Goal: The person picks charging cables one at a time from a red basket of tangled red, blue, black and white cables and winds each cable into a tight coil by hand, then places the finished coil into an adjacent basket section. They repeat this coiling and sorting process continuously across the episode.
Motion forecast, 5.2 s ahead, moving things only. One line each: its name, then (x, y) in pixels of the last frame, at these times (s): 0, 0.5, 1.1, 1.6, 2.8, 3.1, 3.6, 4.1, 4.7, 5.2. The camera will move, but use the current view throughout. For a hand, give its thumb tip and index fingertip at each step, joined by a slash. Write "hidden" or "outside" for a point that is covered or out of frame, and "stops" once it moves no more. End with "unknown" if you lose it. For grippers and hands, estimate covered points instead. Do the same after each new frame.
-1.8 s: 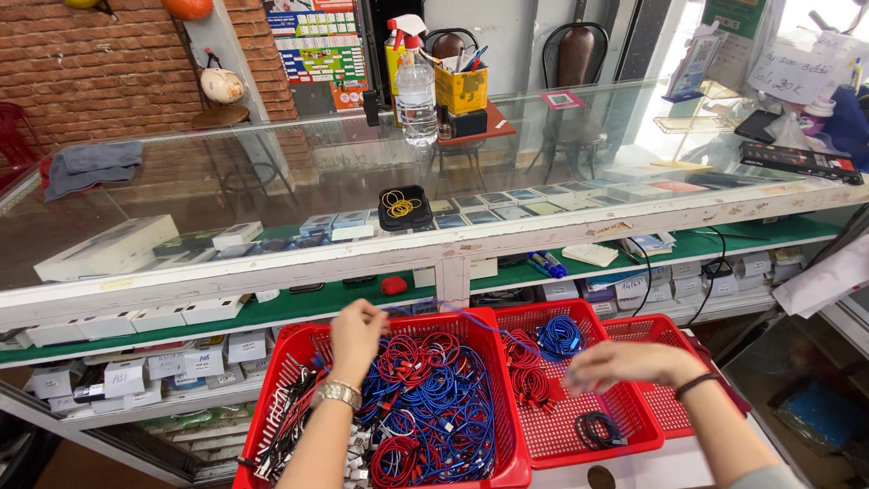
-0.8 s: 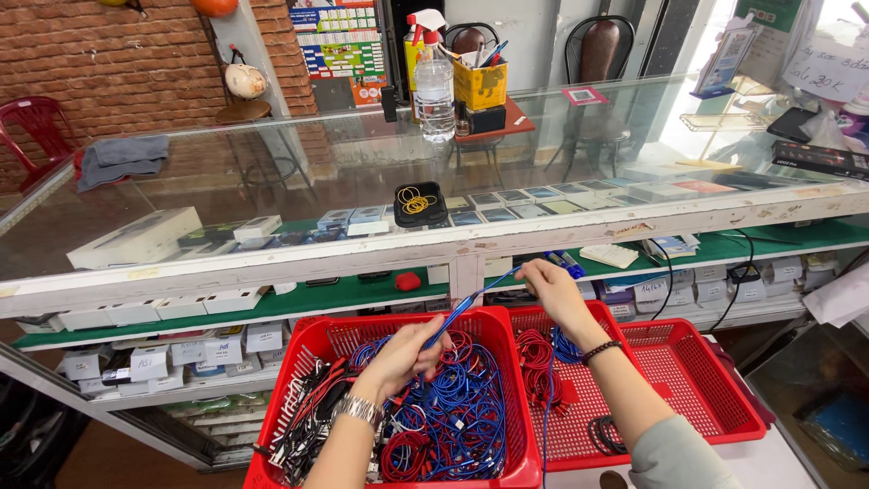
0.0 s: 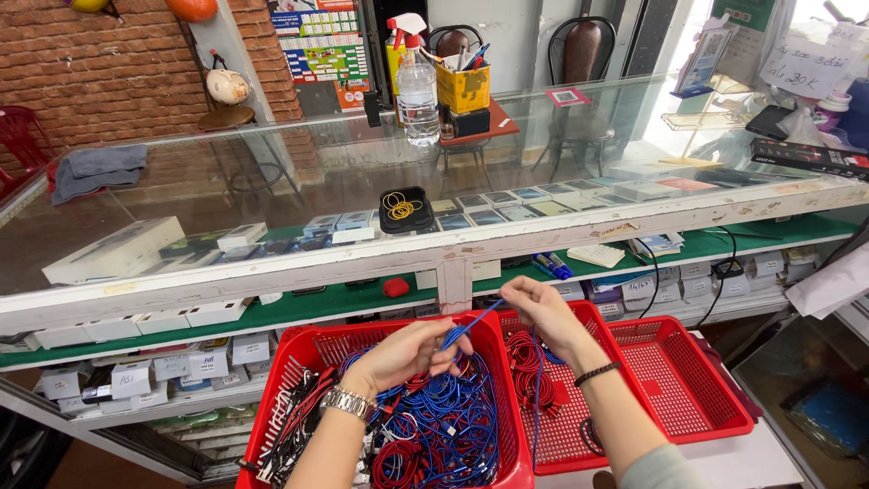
blue charging cable: (458, 333) (456, 335) (456, 347) (466, 344) (503, 333) (567, 355) (574, 399) (563, 384) stops
left hand: (447, 320)/(464, 351) (458, 325)/(464, 339) (466, 323)/(468, 356) (473, 325)/(471, 357) (515, 324)/(513, 333) (570, 342)/(567, 394) (570, 339)/(570, 366) (568, 408)/(571, 400) (570, 386)/(570, 378) (582, 391)/(580, 384)
right hand: (499, 291)/(496, 295) (481, 343)/(476, 356) (509, 332)/(500, 338) (504, 340)/(495, 349) (535, 357)/(517, 360) (576, 380)/(577, 357) (583, 383)/(578, 373) (578, 364)/(576, 367) (582, 385)/(576, 364) (586, 368)/(579, 356)

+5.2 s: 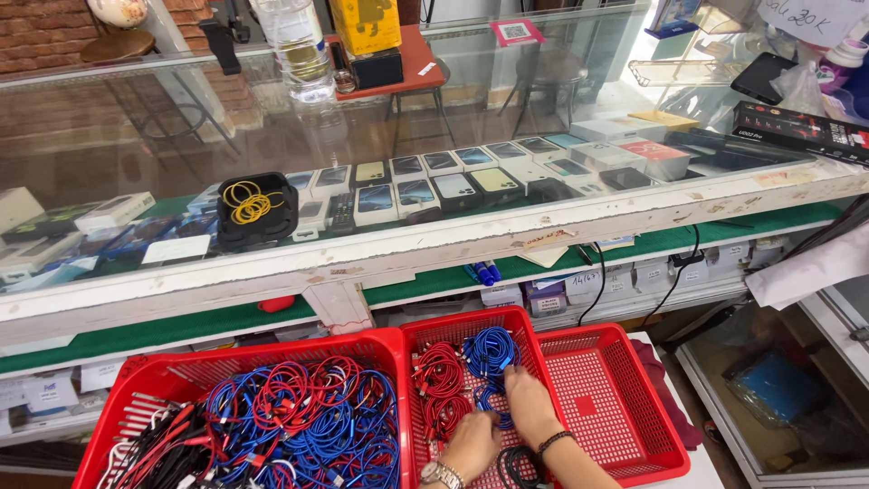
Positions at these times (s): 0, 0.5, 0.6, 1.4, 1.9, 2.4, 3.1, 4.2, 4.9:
red charging cable: hidden (404, 374) (361, 380) (320, 363) (299, 371) (341, 410) (298, 407) (291, 393) (341, 408)
left hand: (501, 424)/(502, 411) (397, 367)/(409, 361) (363, 378)/(375, 376) (308, 392)/(329, 409) (217, 351)/(244, 340) (285, 438)/(271, 448) (279, 413)/(284, 434) (227, 437)/(245, 465) (323, 399)/(339, 432)
right hand: (514, 383)/(509, 367) (410, 350)/(416, 349) (370, 372)/(371, 369) (338, 331)/(367, 334) (425, 436)/(453, 453) (408, 413)/(405, 422) (336, 427)/(333, 392) (431, 314)/(427, 314) (429, 353)/(424, 352)

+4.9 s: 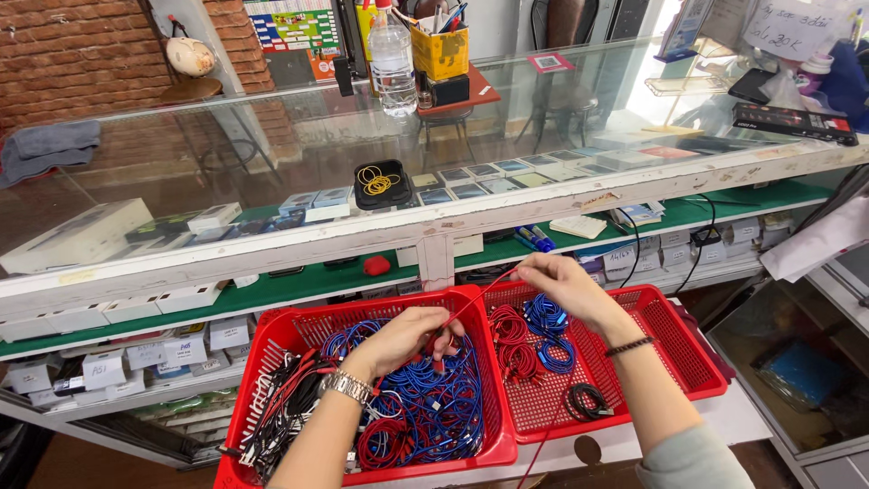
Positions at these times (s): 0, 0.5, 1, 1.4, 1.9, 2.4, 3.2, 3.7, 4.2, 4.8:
red charging cable: (455, 319) (440, 318) (451, 316) (441, 320) (439, 322) (446, 315) (502, 283) (543, 321) (543, 396) (521, 390)
left hand: (442, 312)/(455, 336) (435, 299)/(445, 321) (442, 288)/(464, 299) (441, 304)/(455, 327) (439, 298)/(448, 323) (448, 292)/(455, 304) (503, 261)/(516, 272) (529, 289)/(534, 320) (522, 354)/(511, 341) (504, 340)/(503, 335)
right hand: (520, 275)/(513, 280) (471, 304)/(464, 314) (463, 300)/(456, 320) (485, 283)/(479, 292) (470, 310)/(462, 320) (451, 360)/(440, 368) (500, 345)/(486, 351) (555, 317)/(541, 307) (542, 388)/(534, 385) (521, 378)/(528, 374)

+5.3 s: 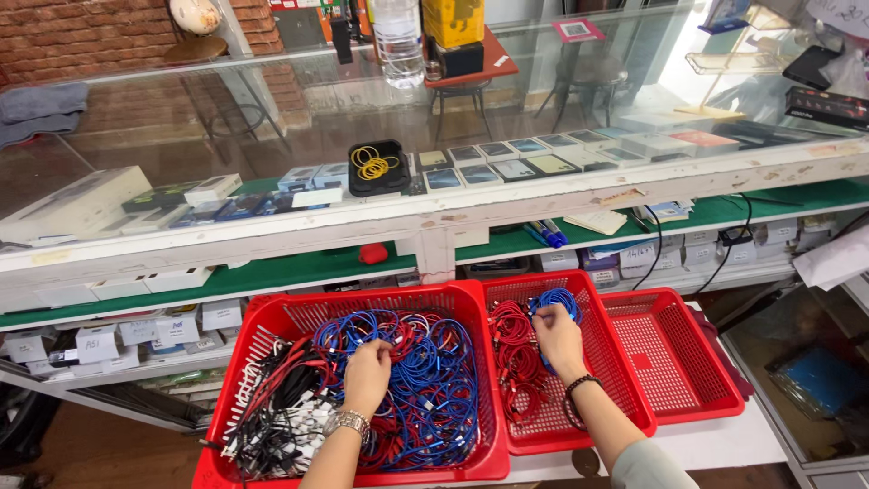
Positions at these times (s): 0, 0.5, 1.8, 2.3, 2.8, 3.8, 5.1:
blue charging cable: hidden (409, 357) (405, 309) (415, 295) (388, 295) (435, 320) (390, 336)
left hand: (388, 348)/(389, 346) (396, 351)/(388, 342) (379, 328)/(370, 305) (386, 286)/(396, 282) (341, 278)/(363, 297) (414, 321)/(416, 327) (391, 318)/(404, 320)
right hand: (530, 309)/(537, 305) (424, 375)/(416, 350) (523, 278)/(510, 291) (473, 354)/(467, 338) (454, 318)/(447, 331) (462, 325)/(456, 304) (411, 330)/(411, 319)

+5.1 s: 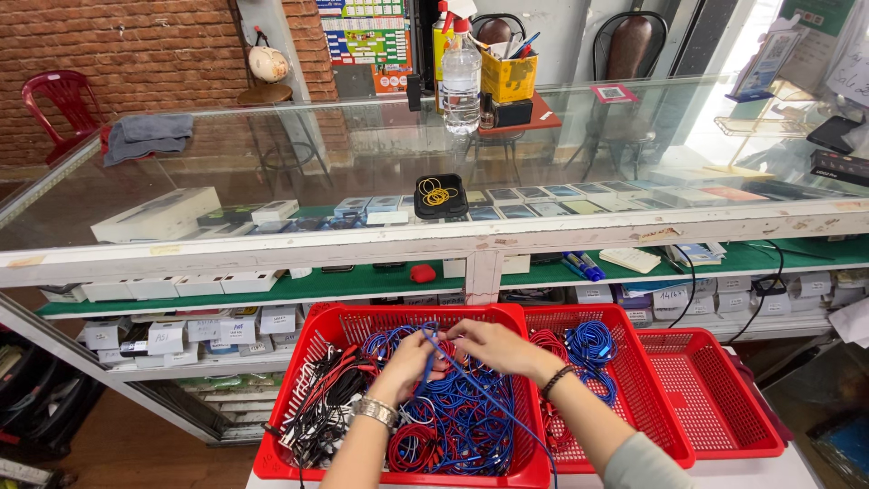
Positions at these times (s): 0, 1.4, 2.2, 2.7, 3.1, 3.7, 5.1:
blue charging cable: (437, 349) (485, 334) (460, 322) (468, 330) (472, 335) (465, 347) (603, 375)
left hand: (439, 333)/(450, 336) (474, 332)/(485, 360) (450, 297)/(467, 305) (451, 303)/(468, 313) (466, 323)/(476, 350) (464, 328)/(471, 362) (596, 355)/(584, 343)
right hand: (458, 344)/(456, 336) (519, 297)/(512, 305) (449, 388)/(437, 400) (464, 367)/(454, 381) (507, 313)/(500, 320) (513, 322)/(507, 326) (603, 376)/(595, 364)

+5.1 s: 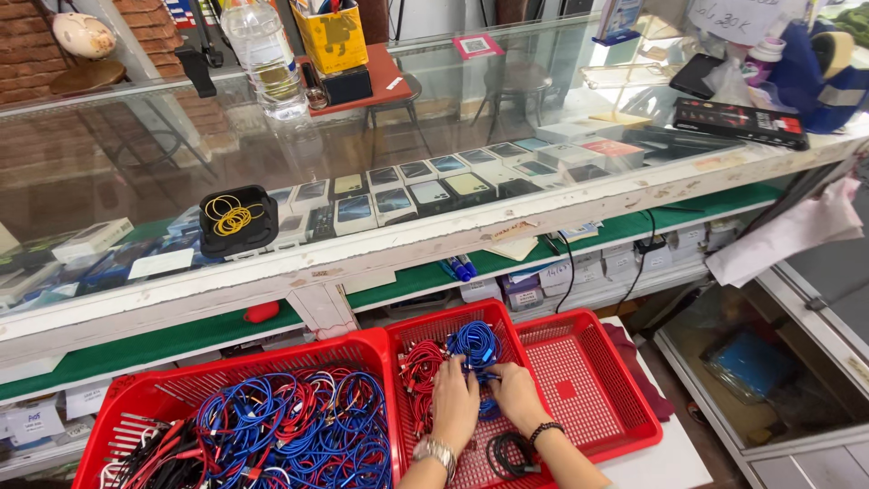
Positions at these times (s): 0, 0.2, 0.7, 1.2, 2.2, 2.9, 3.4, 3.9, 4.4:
red charging cable: hidden hidden hidden (345, 377) (322, 387) (325, 373) (337, 358) (350, 354) (326, 377)
left hand: (474, 364)/(463, 350) (483, 419)/(484, 393) (494, 419)/(492, 383) (318, 365)/(323, 361) (290, 390)/(303, 374) (303, 402)/(297, 389) (250, 400)/(269, 420) (200, 413)/(229, 405) (332, 395)/(325, 381)
right hand: (492, 377)/(484, 364) (493, 373)/(490, 368) (501, 379)/(498, 363) (361, 372)/(359, 365) (347, 385)/(346, 382) (331, 354)/(331, 355) (370, 319)/(372, 325) (368, 320)/(373, 334) (326, 358)/(321, 366)

